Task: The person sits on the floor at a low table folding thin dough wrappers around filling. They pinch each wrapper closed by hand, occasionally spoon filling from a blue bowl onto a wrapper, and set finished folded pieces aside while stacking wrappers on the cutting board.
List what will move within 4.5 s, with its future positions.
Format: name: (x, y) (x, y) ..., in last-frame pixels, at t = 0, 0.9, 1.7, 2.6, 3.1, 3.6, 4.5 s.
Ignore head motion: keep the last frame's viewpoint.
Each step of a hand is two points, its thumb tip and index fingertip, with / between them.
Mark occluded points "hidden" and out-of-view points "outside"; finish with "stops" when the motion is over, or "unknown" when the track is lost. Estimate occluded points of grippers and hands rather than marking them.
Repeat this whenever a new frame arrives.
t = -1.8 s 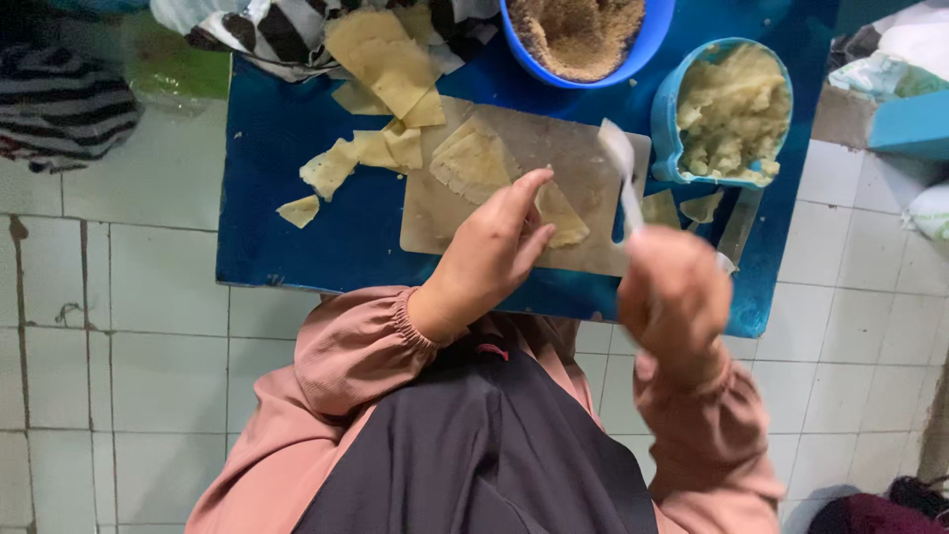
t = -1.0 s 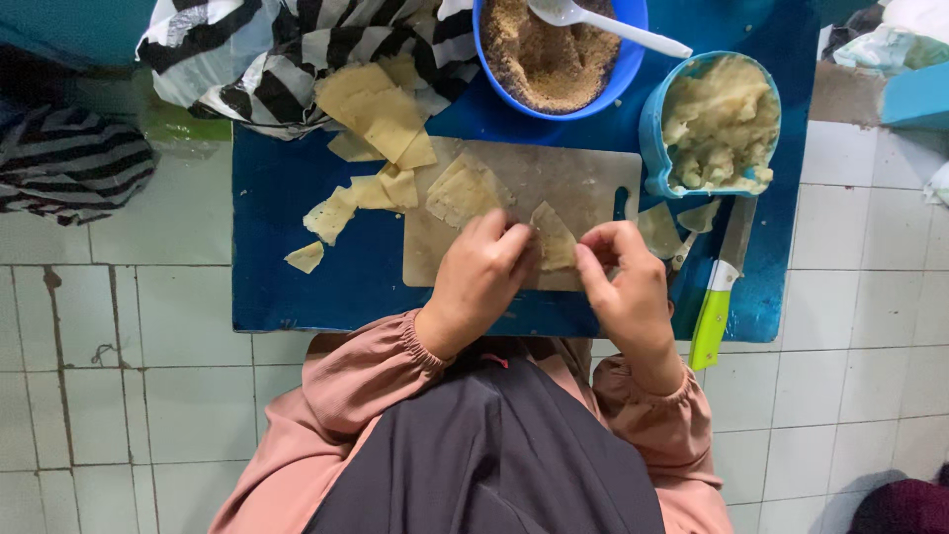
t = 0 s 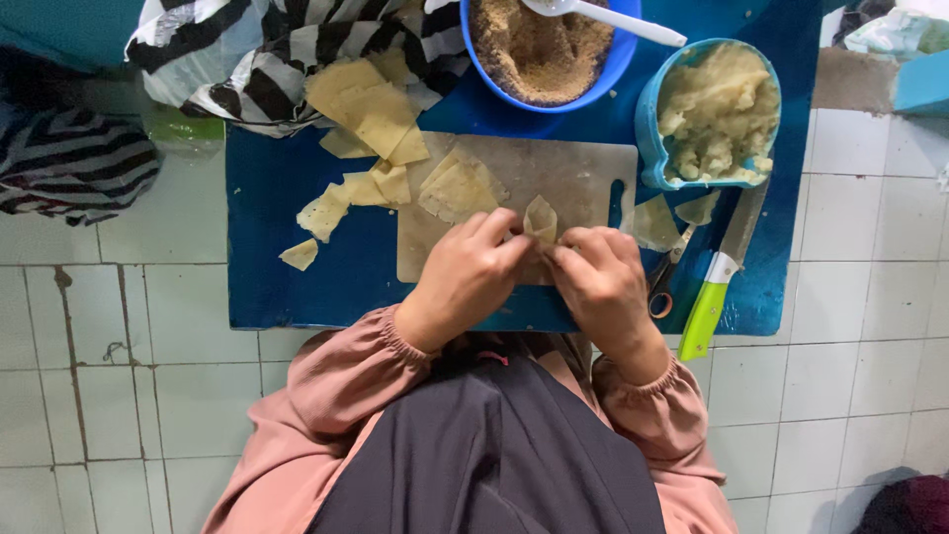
white plastic spoon: (601, 15) (601, 15) (601, 15) (601, 15) (601, 15) (601, 15) (627, 38)
thin triangular dough wrapper: (458, 185) (458, 185) (458, 185) (458, 185) (458, 185) (518, 221) (550, 236)
left hand: (516, 263)/(526, 248) (514, 239)/(518, 226) (517, 254)/(519, 241) (430, 192)/(422, 138) (436, 152)/(427, 152) (443, 154)/(433, 151) (531, 241)/(525, 227)
right hand: (552, 261)/(554, 247) (547, 240)/(552, 230) (551, 247)/(551, 228) (756, 83)/(782, 44) (531, 230)/(518, 213) (567, 270)/(553, 250) (693, 15)/(692, 16)

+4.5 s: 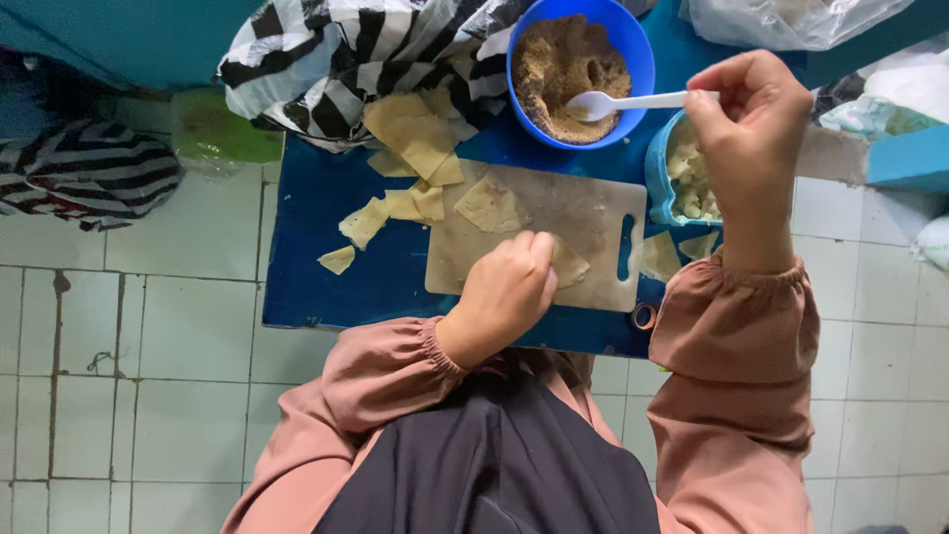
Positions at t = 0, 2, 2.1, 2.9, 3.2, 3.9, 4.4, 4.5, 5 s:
white plastic spoon: (638, 102) (606, 69) (606, 66) (590, 105) stops
thin triangular dough wrapper: (566, 264) (553, 266) (554, 266) (541, 256) stops
left hand: (545, 271)/(540, 258) (533, 270)/(539, 240) (532, 270)/(539, 241) (534, 270)/(534, 246) (529, 278)/(542, 261) (530, 263)/(529, 254) (518, 273)/(522, 262) (524, 260)/(524, 253) (526, 265)/(537, 240)
right hand: (694, 89)/(693, 89) (629, 60)/(629, 51) (629, 60)/(630, 50) (568, 266)/(578, 240) (556, 271)/(558, 260) (550, 268)/(557, 266) (554, 268)/(552, 259) (553, 258)/(555, 252) (543, 265)/(551, 255)

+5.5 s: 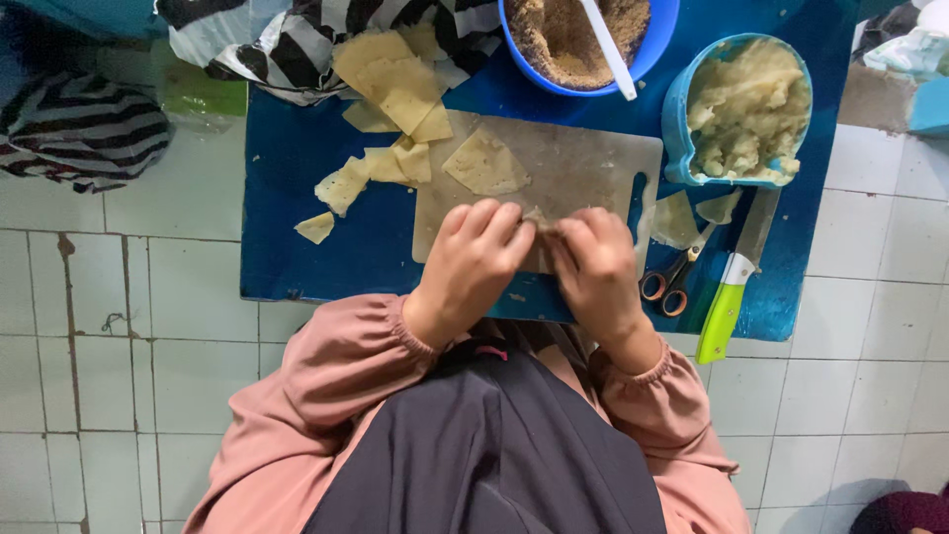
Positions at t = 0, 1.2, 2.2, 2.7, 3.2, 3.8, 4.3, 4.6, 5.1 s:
white plastic spoon: (607, 39) (607, 39) outside (670, 83) (570, 233) (601, 66) outside stops
thin triangular dough wrapper: (485, 163) (498, 158) (543, 205) (525, 206) (504, 205) (521, 213) (522, 208) (520, 207) (511, 192)
left hand: (517, 249)/(528, 224) (485, 163)/(476, 124) (522, 204)/(521, 154) (504, 204)/(504, 152) (485, 216)/(483, 167) (501, 220)/(504, 170) (505, 224)/(507, 205) (507, 222)/(505, 211) (498, 227)/(508, 209)
right hand: (550, 238)/(555, 228) outside outside (766, 74)/(720, 84) (592, 253)/(589, 238) (648, 127)/(635, 115) (545, 220)/(558, 211) (550, 212)/(554, 203) (532, 222)/(529, 208)

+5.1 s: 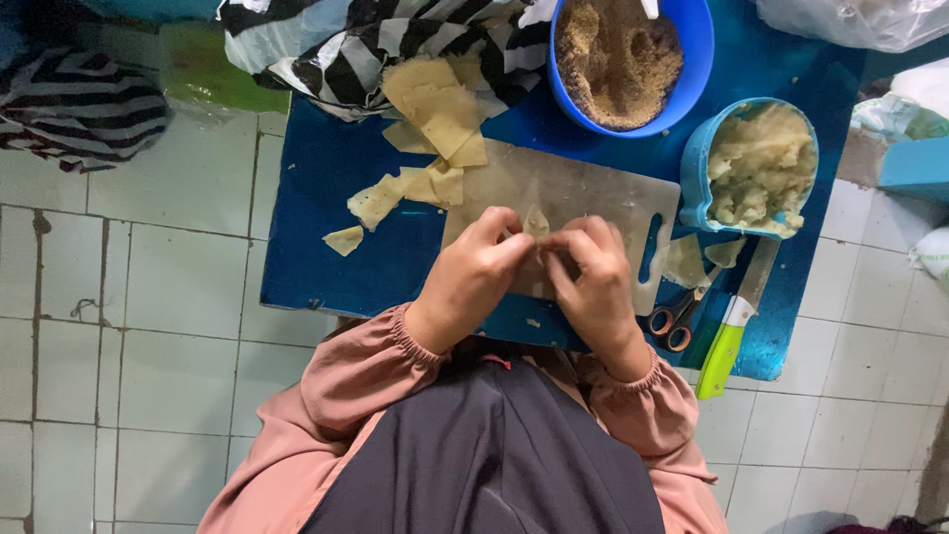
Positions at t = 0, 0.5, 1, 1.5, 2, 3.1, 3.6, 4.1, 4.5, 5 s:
stack of dough wrappers: (434, 105) (434, 105) (434, 105) (434, 105) (434, 105) (434, 105) (434, 105) (415, 62) (480, 45) (461, 92)
left hand: (517, 256)/(529, 241) (510, 263)/(519, 248) (506, 253)/(513, 243) (514, 237)/(522, 226) (517, 242)/(508, 234) (433, 235)/(453, 184) (440, 261)/(450, 238) (439, 248)/(448, 226) (429, 122)/(456, 99) (442, 67)/(490, 54)
right hand: (548, 254)/(547, 241) (545, 247)/(554, 246) (542, 246)/(548, 241) (546, 241)/(550, 232) (546, 245)/(553, 241) (530, 225)/(532, 204) outside (418, 74)/(441, 29) (497, 8)/(483, 4) (525, 76)/(538, 58)

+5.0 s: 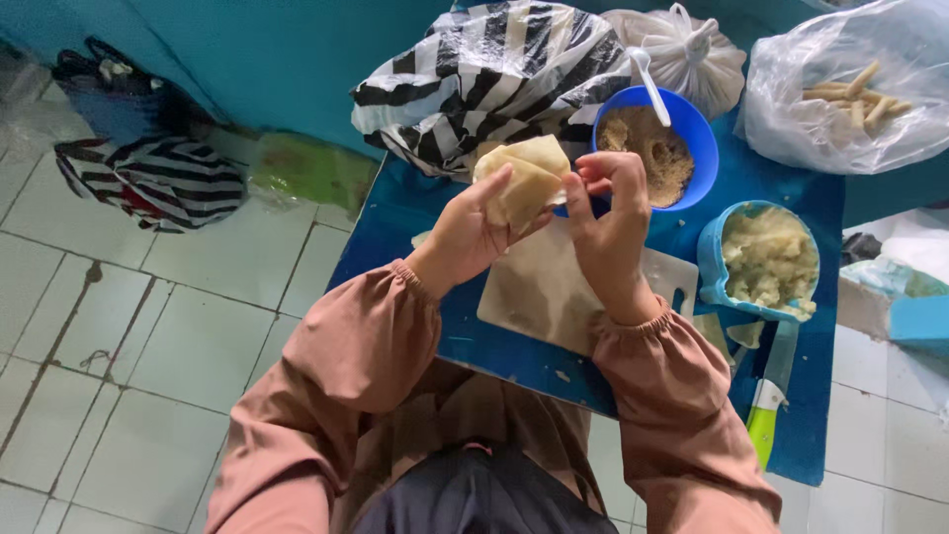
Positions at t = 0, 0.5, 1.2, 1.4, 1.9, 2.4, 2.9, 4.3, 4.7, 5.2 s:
stack of dough wrappers: (522, 177) (514, 185) (491, 176) (495, 179) (535, 203) (541, 207) (541, 197) (526, 202) (489, 177) (453, 164)
thin triangular dough wrapper: hidden hidden (530, 242) (539, 242) (563, 272) stops
thin triangular dough wrapper: hidden hidden hidden hidden hidden hidden hidden hidden (565, 212) (530, 246)
left hand: (505, 165)/(540, 163) (521, 201)/(522, 184) (508, 184)/(506, 167) (495, 172)/(502, 167) (531, 219)/(545, 207) (561, 228)/(566, 215) (558, 213)/(571, 203) (549, 228)/(548, 203) (511, 190)/(514, 171) (488, 179)/(480, 160)
right hand: (571, 173)/(582, 161) (563, 205)/(566, 204) (548, 235)/(551, 240) (566, 235)/(579, 243) (584, 239)/(590, 236) (592, 217)/(592, 215) (591, 217)/(588, 214) (576, 222)/(574, 220) (633, 205)/(630, 200) (532, 274)/(541, 257)

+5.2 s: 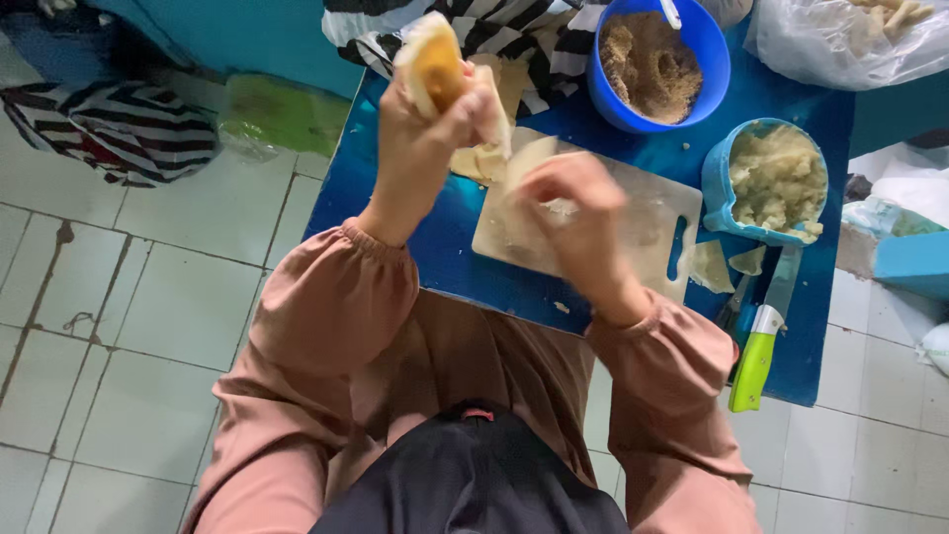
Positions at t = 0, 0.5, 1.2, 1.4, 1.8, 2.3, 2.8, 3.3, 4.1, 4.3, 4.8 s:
stack of dough wrappers: (439, 71) (535, 168) (544, 203) (517, 188) (542, 219) (524, 245) (531, 258) (503, 226) (558, 254) (538, 252) (483, 225)
thin triangular dough wrapper: (526, 166) (459, 204) stops
thin triangular dough wrapper: hidden hidden hidden hidden hidden hidden hidden (558, 240) (586, 258) (568, 245) (579, 220)
left hand: (479, 94)/(469, 72) (562, 197)/(557, 166) (554, 216)/(544, 194) (512, 192)/(543, 173) (522, 226)/(566, 195) (512, 238)/(540, 210) (552, 272)/(553, 242) (503, 217)/(512, 209) (569, 257)/(569, 254) (554, 253)/(538, 251) (502, 219)/(498, 216)
right hand: (528, 201)/(538, 181) (612, 196)/(576, 192) (582, 193)/(585, 181) (580, 196)/(580, 186) (544, 249)/(553, 238) (601, 270)/(602, 262) (561, 277)/(563, 271) (597, 251)/(583, 230) (602, 253)/(593, 241) (590, 241)/(591, 232) (511, 257)/(518, 226)

